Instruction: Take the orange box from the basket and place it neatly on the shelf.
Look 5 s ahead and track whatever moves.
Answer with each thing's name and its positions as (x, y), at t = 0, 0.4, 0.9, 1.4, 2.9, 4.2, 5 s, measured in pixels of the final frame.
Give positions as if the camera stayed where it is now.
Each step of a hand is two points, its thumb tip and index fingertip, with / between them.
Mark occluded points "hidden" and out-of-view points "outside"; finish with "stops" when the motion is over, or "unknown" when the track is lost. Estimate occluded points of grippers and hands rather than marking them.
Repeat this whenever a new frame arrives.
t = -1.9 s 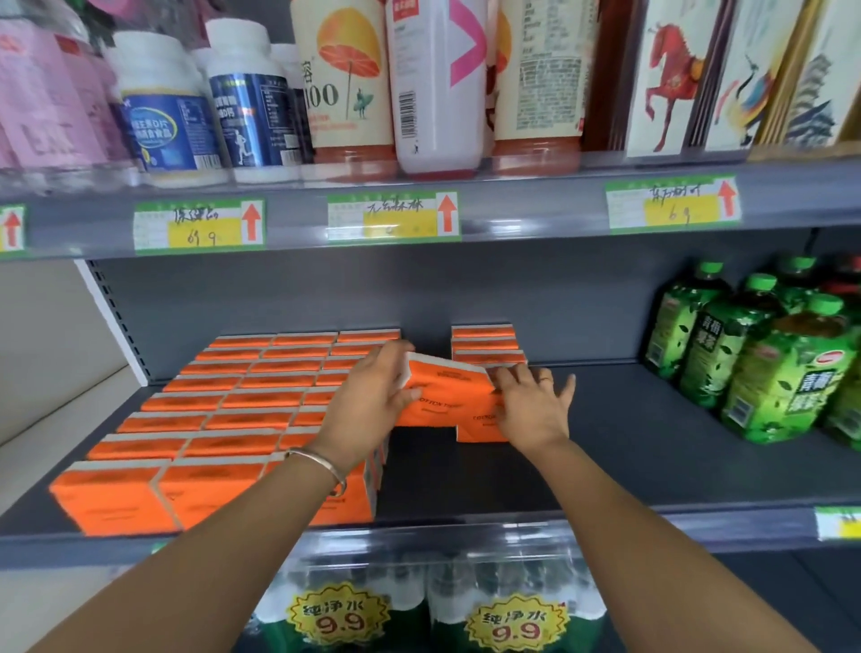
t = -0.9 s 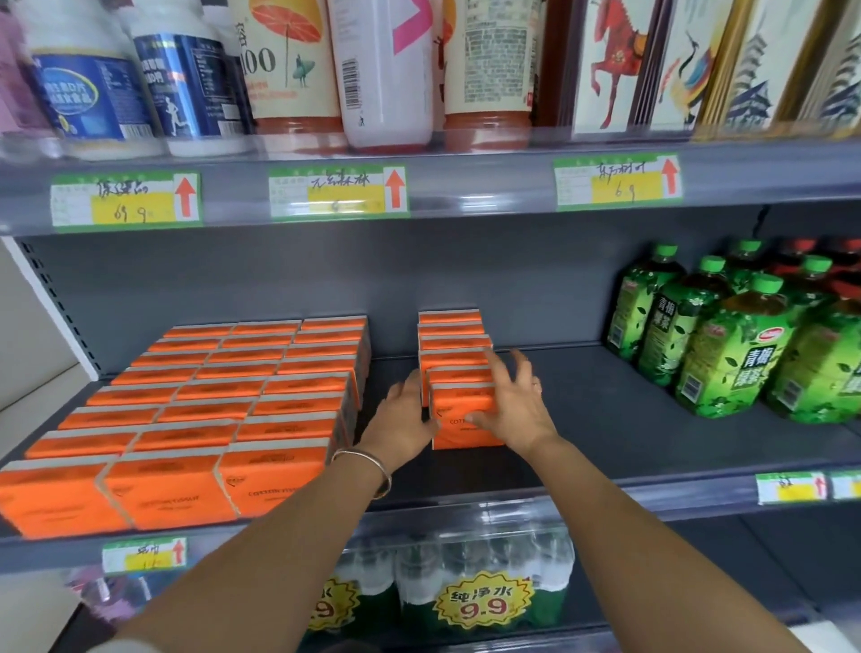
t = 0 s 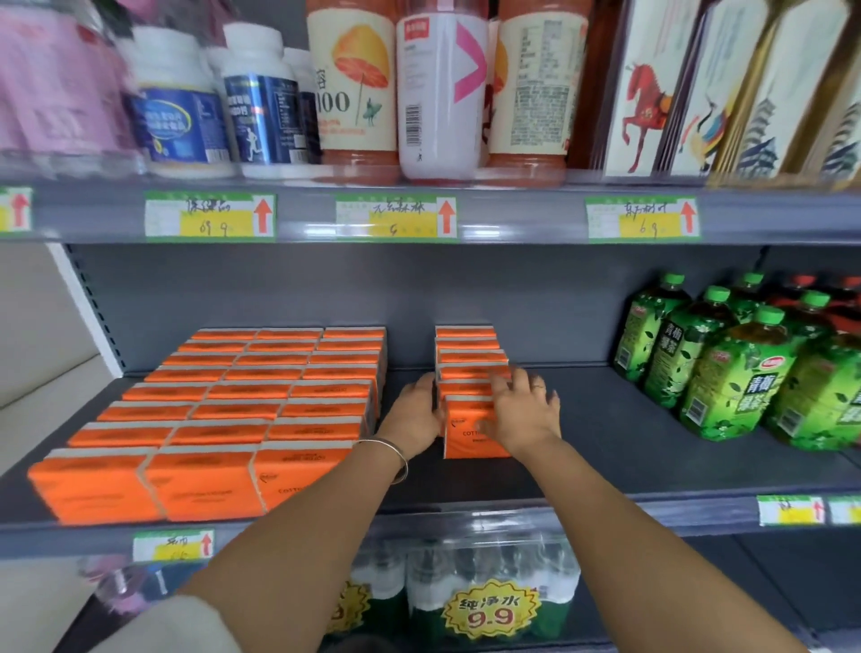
orange tissue box: hidden hidden outside outside outside (81, 487) (480, 455)
orange tissue box: hidden hidden outside outside outside outside (399, 406)
left hand: (447, 403)/(437, 370) (313, 415)/(315, 380) outside outside outside outside (367, 410)/(367, 362)
right hand: (476, 421)/(492, 367) (362, 420)/(367, 381) outside outside outside (161, 478)/(143, 413) (504, 455)/(495, 412)

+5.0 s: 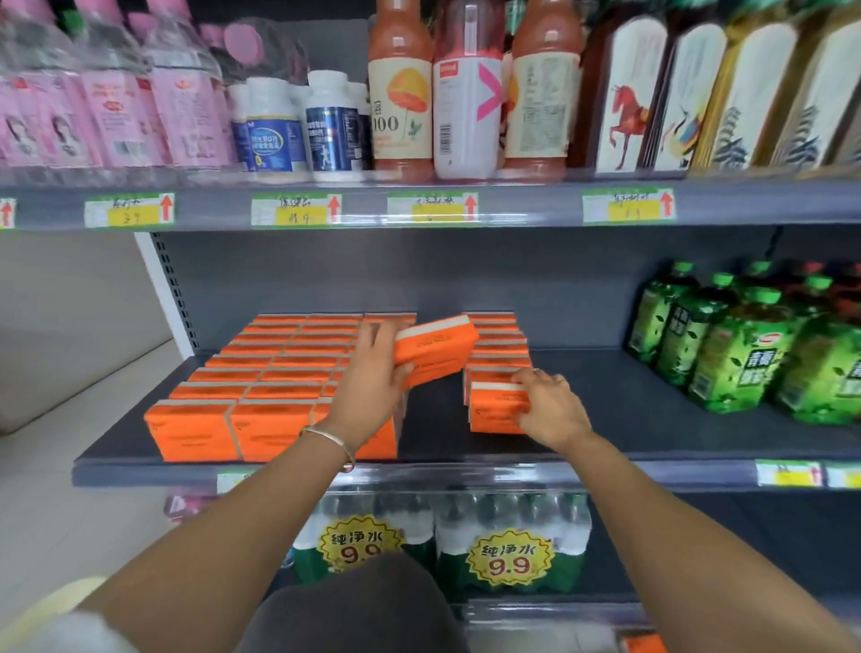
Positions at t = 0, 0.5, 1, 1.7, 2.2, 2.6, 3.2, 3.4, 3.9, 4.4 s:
orange tissue box: (499, 408) (519, 417) (518, 389) (506, 388) stops
orange tissue box: (435, 349) (471, 396) (517, 420) (510, 426) stops
left hand: (406, 364)/(406, 326) (442, 394)/(447, 360) (487, 419)/(497, 388) (512, 419)/(503, 376) (457, 397)/(454, 376) (286, 410)/(287, 394) outside outside outside outside
right hand: (520, 412)/(513, 378) (524, 403)/(518, 377) (564, 389)/(560, 380) (535, 384)/(520, 377) (516, 378)/(519, 363) (393, 429)/(396, 405) (43, 644)/(62, 620) outside outside outside

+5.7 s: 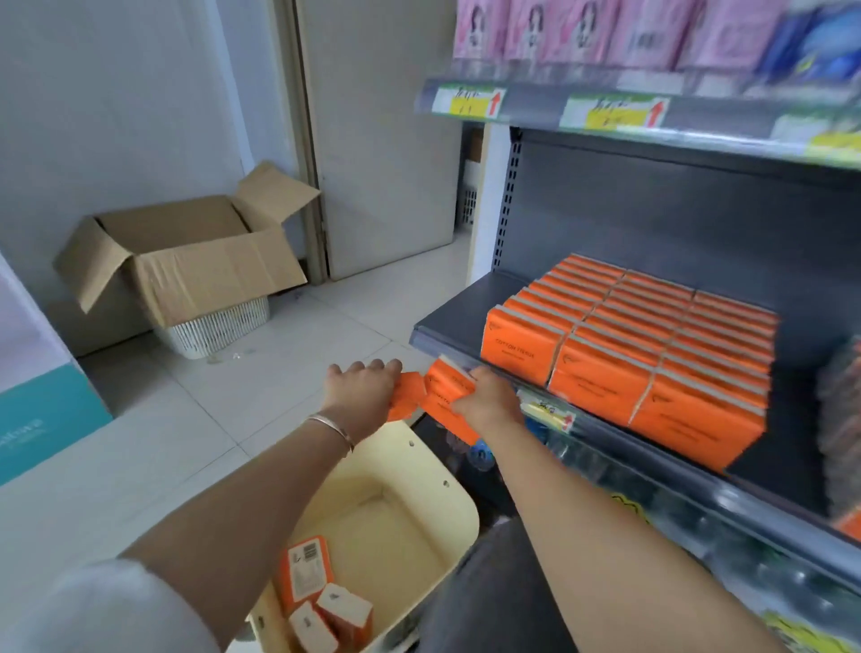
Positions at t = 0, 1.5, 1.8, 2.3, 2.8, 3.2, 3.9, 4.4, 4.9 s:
orange tissue box: (452, 397) outside outside outside outside stops
orange tissue box: (406, 394) outside outside outside outside outside outside outside outside
left hand: (386, 385)/(390, 368) outside outside outside outside outside outside (802, 313)/(798, 289) (517, 336)/(514, 320)
right hand: (454, 402)/(459, 379) outside outside outside outside outside outside outside (635, 359)/(629, 329)

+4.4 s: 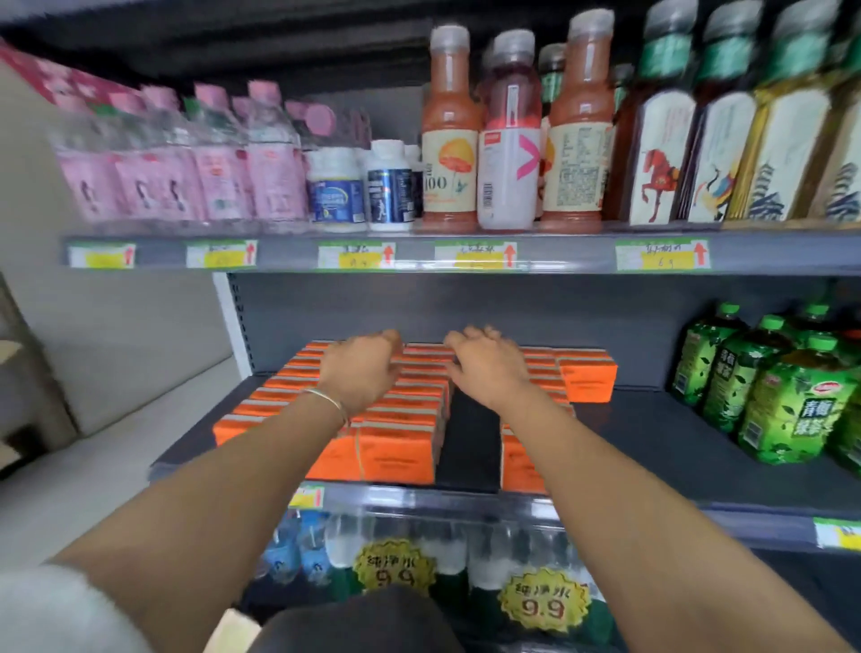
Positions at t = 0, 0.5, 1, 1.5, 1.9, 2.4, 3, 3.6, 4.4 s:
left hand: (396, 359)/(395, 343) (181, 456)/(183, 439) outside outside outside outside outside outside outside
right hand: (449, 361)/(450, 343) (291, 435)/(289, 411) (115, 645)/(112, 626) outside outside outside outside/(152, 640) outside outside

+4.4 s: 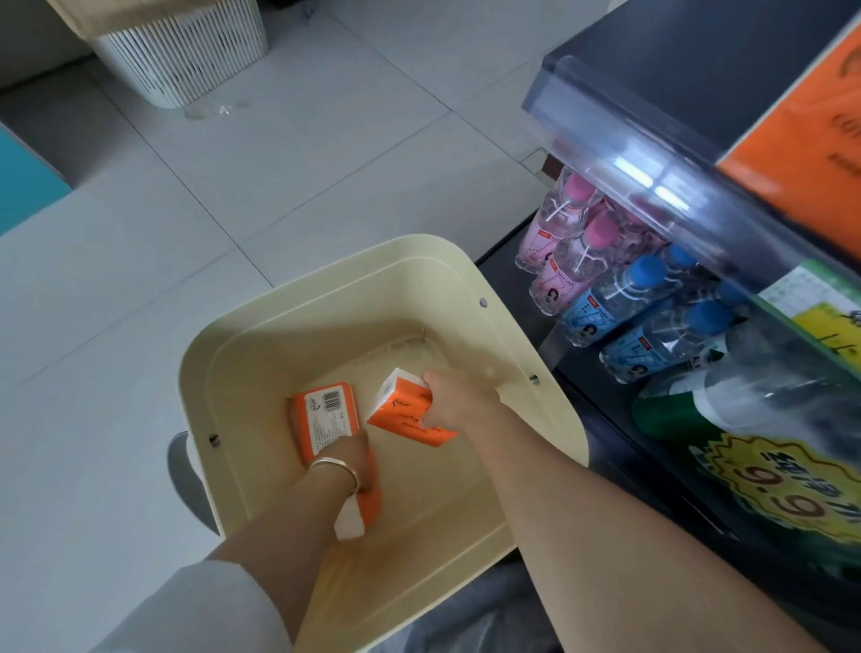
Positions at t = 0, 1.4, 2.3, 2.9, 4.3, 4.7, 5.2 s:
orange tissue box: (409, 408) hidden outside outside outside stops
orange tissue box: (357, 509) hidden hidden hidden outside hidden hidden

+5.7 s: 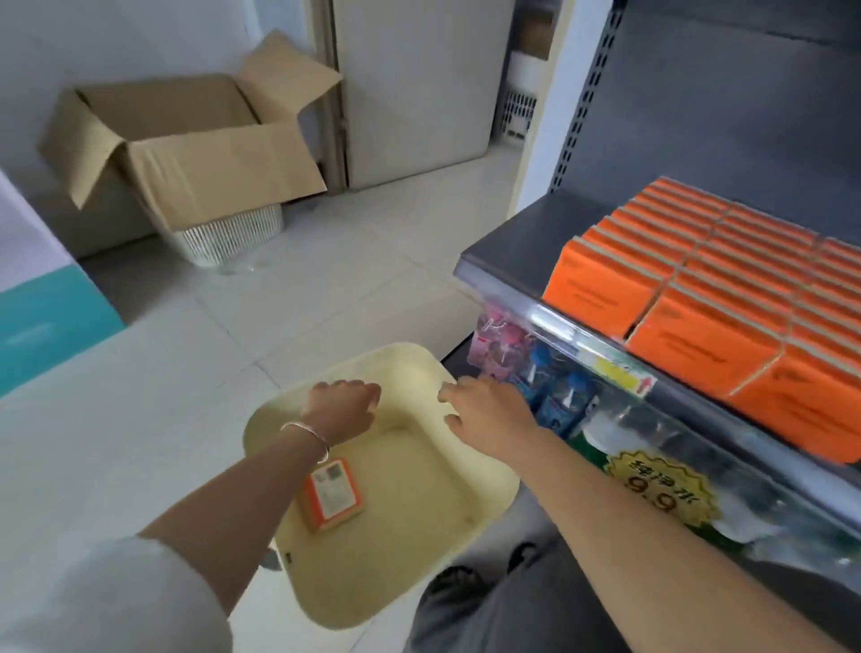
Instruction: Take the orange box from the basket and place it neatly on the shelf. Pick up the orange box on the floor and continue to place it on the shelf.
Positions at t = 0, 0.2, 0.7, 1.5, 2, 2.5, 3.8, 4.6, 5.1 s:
orange tissue box: (331, 491) (331, 491) (330, 480) (424, 422) (612, 340) outside outside outside outside
left hand: (370, 404)/(375, 395) (348, 448)/(353, 430) (363, 492)/(324, 462) (434, 418)/(446, 406) (586, 369)/(602, 307) outside outside outside outside
right hand: (448, 410)/(442, 393) (429, 428)/(413, 412) (429, 463)/(420, 457) (451, 415)/(441, 389) (618, 357)/(630, 311) outside outside outside outside

